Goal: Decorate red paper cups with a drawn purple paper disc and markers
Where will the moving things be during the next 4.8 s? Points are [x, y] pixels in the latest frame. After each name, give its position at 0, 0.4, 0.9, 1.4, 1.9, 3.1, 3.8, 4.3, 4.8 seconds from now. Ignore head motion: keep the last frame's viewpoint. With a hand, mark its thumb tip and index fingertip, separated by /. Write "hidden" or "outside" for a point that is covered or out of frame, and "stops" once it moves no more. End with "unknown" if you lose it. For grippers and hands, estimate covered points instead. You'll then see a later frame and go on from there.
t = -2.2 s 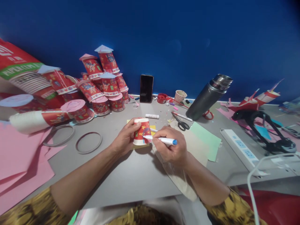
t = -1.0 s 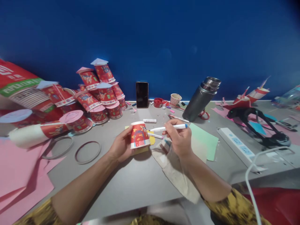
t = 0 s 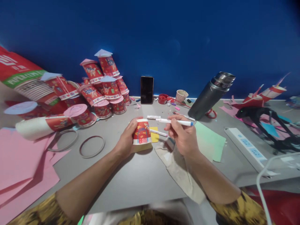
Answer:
white marker with blue end: [174, 122] [159, 125] [160, 124] [165, 135] [161, 140] [160, 140] [166, 137] stops
left hand: [138, 120]/[141, 118] [139, 121]/[151, 126] [146, 149]/[145, 116] [150, 144]/[145, 124] [150, 146]/[145, 123] [150, 144]/[144, 123] [151, 143]/[143, 121] [151, 144]/[144, 122] [152, 144]/[145, 124]
right hand: [172, 119]/[168, 120] [145, 153]/[151, 119] [148, 148]/[152, 119] [160, 137]/[153, 132] [155, 139]/[150, 140] [155, 140]/[152, 141] [161, 135]/[158, 138] stops

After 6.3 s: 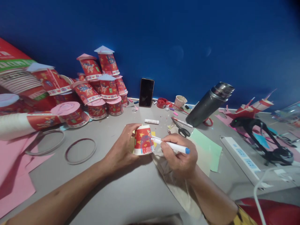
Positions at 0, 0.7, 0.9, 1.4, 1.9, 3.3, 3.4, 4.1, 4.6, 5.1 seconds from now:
red patterned paper cup: [143, 140] [144, 141] [144, 140] [142, 137] [140, 135] [135, 125] [135, 125] [144, 132] [144, 133] [135, 124]
white marker with blue end: [171, 144] [170, 146] [172, 144] [167, 128] [167, 129] [166, 129] [165, 128] [169, 130] stops
white marker with red tip: [183, 122] [183, 122] [183, 122] [183, 122] [183, 122] [183, 122] [183, 122] [183, 122] [183, 122] [179, 114]
left hand: [149, 152]/[145, 128] [150, 153]/[145, 129] [150, 153]/[145, 128] [148, 149]/[140, 125] [144, 146]/[138, 123] [136, 136]/[129, 115] [134, 136]/[128, 115] [140, 145]/[138, 121] [141, 145]/[139, 121] [135, 134]/[128, 115]
right hand: [164, 142]/[162, 145] [163, 142]/[161, 145] [165, 141]/[163, 144] [163, 133]/[160, 124] [165, 135]/[165, 135] [163, 131]/[162, 131] [162, 133]/[161, 132] [155, 140]/[157, 144] [155, 140]/[157, 145] [183, 115]/[181, 117]

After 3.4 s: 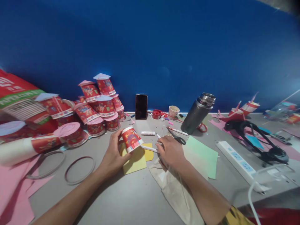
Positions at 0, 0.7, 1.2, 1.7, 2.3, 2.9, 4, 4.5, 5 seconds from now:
red patterned paper cup: [132, 139] [140, 145] [140, 146] [132, 138] [132, 139] [132, 139] stops
white marker with red tip: [178, 131] [178, 131] [178, 131] [173, 124] [175, 129] [174, 127] [166, 106] [162, 110] [162, 111]
left hand: [132, 150]/[125, 130] [137, 158]/[134, 135] [139, 158]/[135, 135] [132, 147]/[125, 130] [132, 148]/[125, 130] [134, 147]/[126, 130] [130, 145]/[122, 130] stops
right hand: [159, 143]/[158, 143] [152, 151]/[154, 156] [152, 152]/[154, 156] [176, 124]/[175, 127] [181, 127]/[179, 126] [179, 130]/[177, 129] [163, 105]/[162, 108] [160, 110]/[160, 111] [160, 109]/[160, 111]

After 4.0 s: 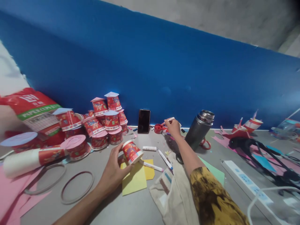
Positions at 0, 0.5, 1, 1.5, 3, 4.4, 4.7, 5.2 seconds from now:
red patterned paper cup: [132, 152] [132, 151] [132, 152] [132, 152] [131, 152] [134, 156] [134, 158] [138, 159]
white marker with red tip: [168, 121] [164, 124] [164, 125] [164, 126] [164, 127] [163, 152] [162, 157] [158, 154]
left hand: [132, 160]/[125, 143] [134, 160]/[125, 144] [133, 161]/[125, 144] [133, 161]/[125, 144] [134, 160]/[125, 144] [135, 170]/[131, 145] [136, 172]/[132, 147] [140, 174]/[134, 145]
right hand: [165, 120]/[165, 122] [162, 124]/[162, 125] [162, 123]/[162, 126] [163, 125]/[163, 126] [163, 125]/[162, 126] [160, 149]/[163, 152] [157, 155]/[158, 157] [145, 177]/[150, 148]

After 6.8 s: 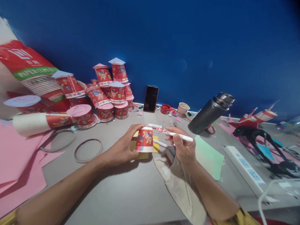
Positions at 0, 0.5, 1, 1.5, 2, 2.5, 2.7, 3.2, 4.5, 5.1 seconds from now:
red patterned paper cup: [145, 139] [145, 144] [145, 145] [145, 145] [145, 145] [145, 145] [145, 145] [145, 145] [147, 145] [148, 145]
white marker with red tip: [174, 134] [170, 142] [169, 142] [168, 142] [169, 142] [168, 142] [168, 144] [169, 142] [171, 140] [172, 139]
left hand: [148, 153]/[148, 129] [149, 157]/[150, 132] stops
right hand: [172, 135]/[165, 131] [163, 141]/[162, 142] [162, 141]/[160, 142] [163, 140]/[161, 143] [163, 141]/[161, 143] [163, 140]/[161, 143] [162, 142]/[161, 146] [163, 140]/[161, 144] [165, 138]/[163, 142] [166, 137]/[165, 141]

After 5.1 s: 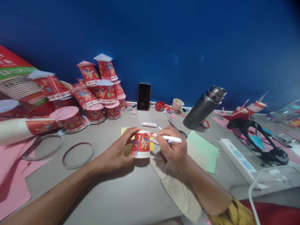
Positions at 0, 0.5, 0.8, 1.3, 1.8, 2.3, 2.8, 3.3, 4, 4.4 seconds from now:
white marker with red tip: [165, 137] [167, 135] [167, 136] [168, 136] [168, 139] [168, 139] [164, 145] [166, 142] [167, 141] [169, 139]
right hand: [159, 135]/[157, 140] [162, 134]/[160, 139] [161, 135]/[160, 140] [163, 134]/[161, 140] [161, 138]/[161, 143] [162, 138]/[161, 144] [156, 143]/[155, 148] [160, 140]/[160, 146] [160, 140]/[160, 146] [162, 137]/[163, 143]

